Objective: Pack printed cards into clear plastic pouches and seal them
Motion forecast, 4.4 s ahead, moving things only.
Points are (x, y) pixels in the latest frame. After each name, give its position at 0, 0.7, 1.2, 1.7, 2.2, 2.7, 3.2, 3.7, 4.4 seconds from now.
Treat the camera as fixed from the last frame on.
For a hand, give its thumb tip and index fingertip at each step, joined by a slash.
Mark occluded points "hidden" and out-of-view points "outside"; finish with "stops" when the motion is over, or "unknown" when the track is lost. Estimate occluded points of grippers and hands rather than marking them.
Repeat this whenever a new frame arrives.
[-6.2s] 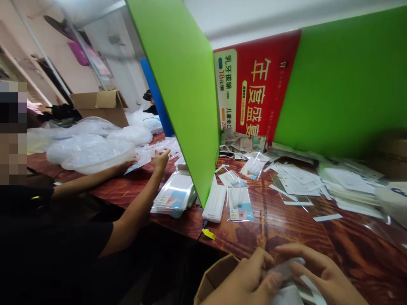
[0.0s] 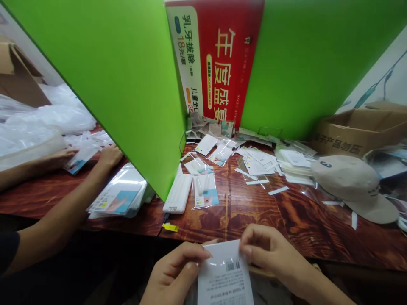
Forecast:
clear pouch with printed card: (223, 275) (247, 279) hidden hidden hidden hidden hidden hidden hidden
clear pouch with printed card: (222, 152) (222, 152) (222, 152) (222, 152) (227, 148) (231, 158) (263, 189) (294, 236) (281, 275)
right hand: (242, 249)/(240, 255) (249, 252)/(239, 219) (398, 285)/(354, 256) (287, 247)/(269, 238) (262, 232)/(271, 209) (261, 233)/(271, 209) (271, 201)/(284, 183) (314, 272)/(335, 252) outside/(272, 287)

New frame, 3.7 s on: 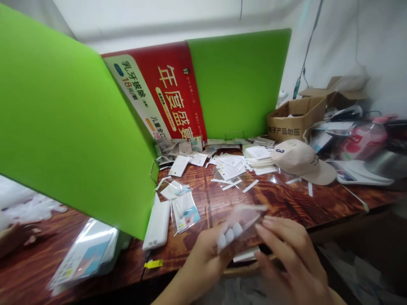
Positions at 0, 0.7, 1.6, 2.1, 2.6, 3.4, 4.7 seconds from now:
clear pouch with printed card: (238, 227) (242, 264) (233, 279) outside outside outside outside
white adhesive backing strip: hidden (270, 274) hidden hidden (268, 213) hidden hidden
left hand: (241, 245)/(248, 228) (213, 266)/(231, 237) (227, 276)/(231, 247) (228, 276)/(236, 260) (206, 280)/(211, 268) (196, 286)/(201, 273) outside/(226, 263)
right hand: (258, 250)/(257, 229) outside/(233, 279) (238, 266)/(226, 259) (232, 259)/(223, 253) (274, 199)/(267, 199) (221, 266)/(217, 262) (238, 292)/(220, 265)

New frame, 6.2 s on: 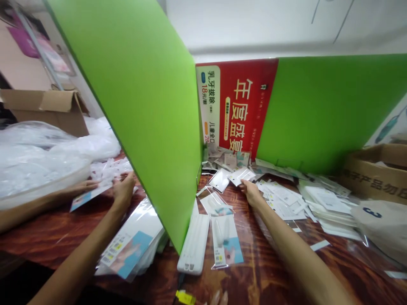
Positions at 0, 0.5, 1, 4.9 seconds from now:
clear pouch with printed card: (242, 176) outside hidden hidden
right hand: (241, 176)/(234, 179) outside unknown

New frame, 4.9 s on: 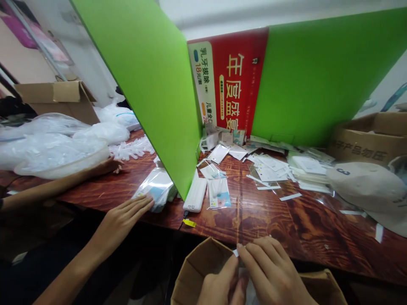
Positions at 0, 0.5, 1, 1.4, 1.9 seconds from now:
clear pouch with printed card: (247, 280) (253, 279) (215, 265) (230, 282) (243, 292)
white adhesive backing strip: (236, 252) (259, 234) hidden hidden hidden
right hand: (253, 262)/(238, 249) (271, 223)/(266, 227) (254, 304)/outside (240, 238)/(234, 230) (260, 261)/(256, 258)

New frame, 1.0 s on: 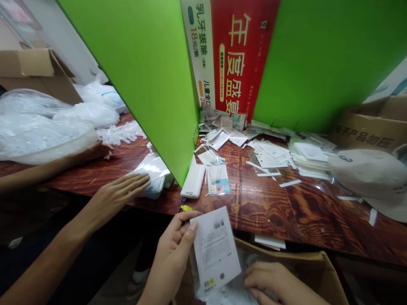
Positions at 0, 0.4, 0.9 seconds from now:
clear pouch with printed card: (215, 252) (230, 270) (245, 282)
left hand: (198, 219)/(196, 217) (214, 232)/(214, 222) (220, 250)/(218, 251)
right hand: (253, 285)/(244, 296) (241, 227)/(234, 218) (263, 251)/(259, 248)

